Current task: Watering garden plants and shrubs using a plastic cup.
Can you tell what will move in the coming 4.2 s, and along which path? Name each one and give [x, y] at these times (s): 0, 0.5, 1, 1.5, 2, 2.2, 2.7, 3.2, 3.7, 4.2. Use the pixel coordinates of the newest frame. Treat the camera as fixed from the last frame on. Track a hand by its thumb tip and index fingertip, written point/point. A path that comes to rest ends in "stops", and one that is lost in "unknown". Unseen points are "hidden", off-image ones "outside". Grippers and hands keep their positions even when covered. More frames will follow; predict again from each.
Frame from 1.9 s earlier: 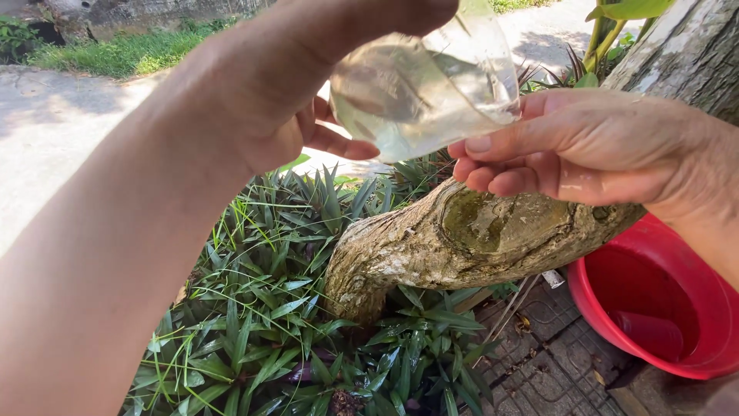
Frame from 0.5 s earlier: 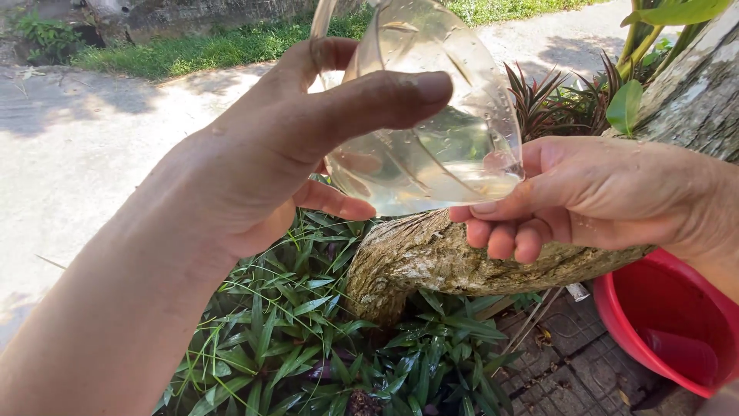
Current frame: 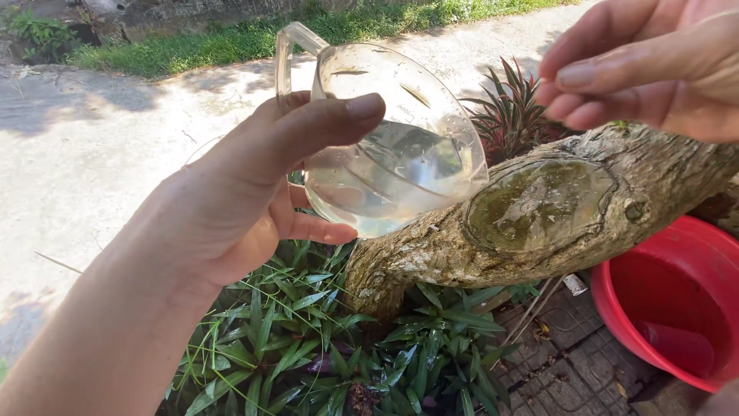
clear plastic cup with handle: [390, 139] [374, 134] [343, 153] [319, 195] [331, 179] [342, 151] [325, 161] [320, 179] [297, 195] [327, 161]
left hand: [361, 109]/[367, 106] [358, 117]/[340, 93] [321, 138]/[300, 104] [275, 178]/[283, 155] [290, 163]/[290, 136] [312, 138]/[302, 103] [311, 155]/[268, 108] [289, 160]/[279, 132] [250, 181]/[260, 158] [292, 142]/[291, 122]
right hand: [566, 83]/[541, 75] [473, 198]/[467, 211] [448, 205]/[436, 222] [410, 118]/[391, 129] [402, 213]/[409, 233] [410, 218]/[400, 236] [406, 216]/[404, 231] [421, 217]/[416, 230] [472, 124]/[452, 133] [424, 194]/[421, 208]

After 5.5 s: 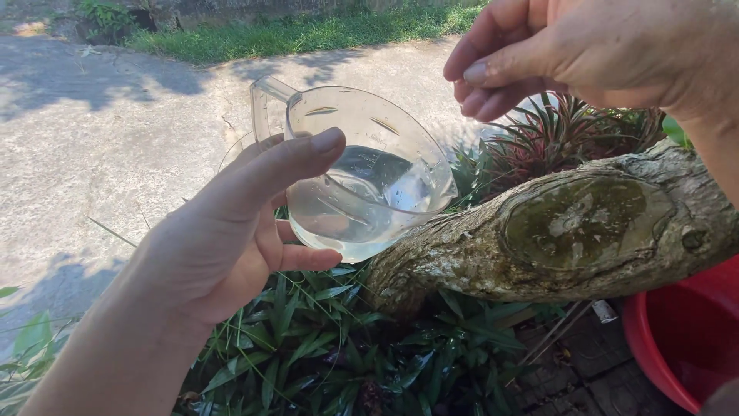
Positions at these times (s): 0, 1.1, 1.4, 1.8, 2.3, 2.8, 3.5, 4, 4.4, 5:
clear plastic cup with handle: [365, 173] [390, 116] [336, 132] [323, 184] [325, 220] [360, 175] [353, 147] [362, 145] [350, 180] [387, 177]
left hand: [331, 143]/[342, 132] [392, 95]/[344, 66] [301, 92]/[293, 81] [282, 162]/[296, 150] [289, 205]/[290, 188] [345, 165]/[310, 132] [359, 142]/[301, 101] [359, 132]/[316, 101] [322, 161]/[303, 144] [369, 171]/[340, 137]
right hand: [472, 76]/[451, 79] [436, 193]/[427, 226] [434, 140]/[466, 174] [426, 114]/[418, 103] [380, 100]/[374, 106] [412, 203]/[405, 225] [412, 194]/[411, 212] [421, 197]/[414, 215] [527, 178]/[513, 187] [456, 215]/[455, 238]

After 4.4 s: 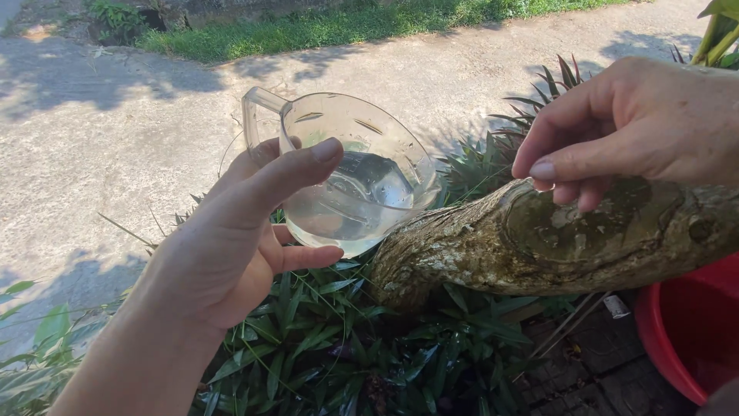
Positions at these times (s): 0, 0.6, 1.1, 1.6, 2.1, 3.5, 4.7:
clear plastic cup with handle: [353, 173] [390, 170] [377, 160] [387, 168] [383, 200] [444, 96] [492, 77]
left hand: [324, 154]/[308, 138] [371, 163]/[344, 131] [376, 157]/[325, 116] [345, 165]/[339, 158] [340, 165]/[371, 162] [393, 105]/[389, 101] [425, 107]/[423, 113]
right hand: [533, 171]/[519, 180] [461, 208]/[460, 232] [424, 211]/[427, 231] [443, 140]/[404, 141] [449, 144]/[413, 181] [501, 39]/[554, 65] [553, 3]/outside

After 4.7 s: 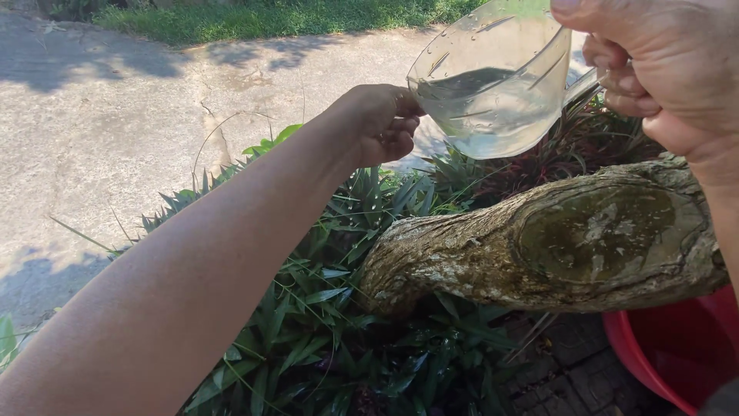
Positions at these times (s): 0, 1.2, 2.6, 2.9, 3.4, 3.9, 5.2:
clear plastic cup with handle: [492, 81] [498, 70] [481, 77] [495, 70] [462, 84] [492, 100] [462, 124]
right hand: [562, 7]/outside [578, 2]/[617, 47] [534, 20]/[558, 24] [550, 9]/[585, 18] [494, 29]/[522, 58] [573, 43]/[597, 79] [506, 68]/[528, 98]

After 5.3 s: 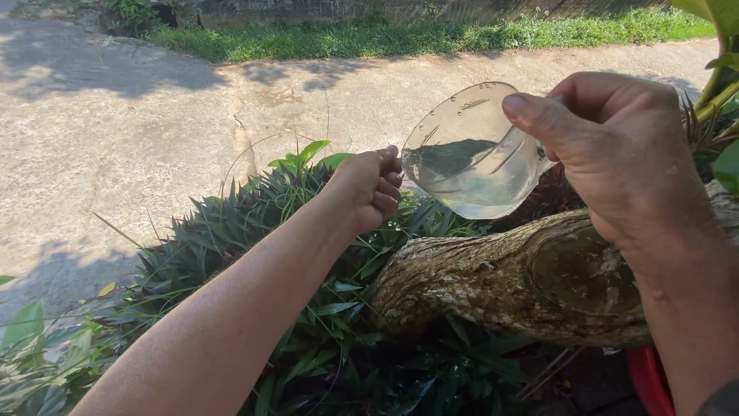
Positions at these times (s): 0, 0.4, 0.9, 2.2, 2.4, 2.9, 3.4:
clear plastic cup with handle: [473, 153] [431, 115] [436, 152] [511, 179] [541, 173] [538, 164] [562, 176]
left hand: [397, 152]/[399, 164] [369, 99]/[369, 108] [290, 185]/[297, 194] [417, 181]/[413, 193] [441, 171]/[438, 180] [460, 158]/[470, 166] [459, 156]/[455, 178]
right hand: [510, 103]/[532, 134] [474, 50]/[497, 82] [483, 105]/[501, 129] [592, 115]/[621, 150] [614, 114]/[649, 132] [601, 108]/[638, 135] [668, 100]/[699, 135]

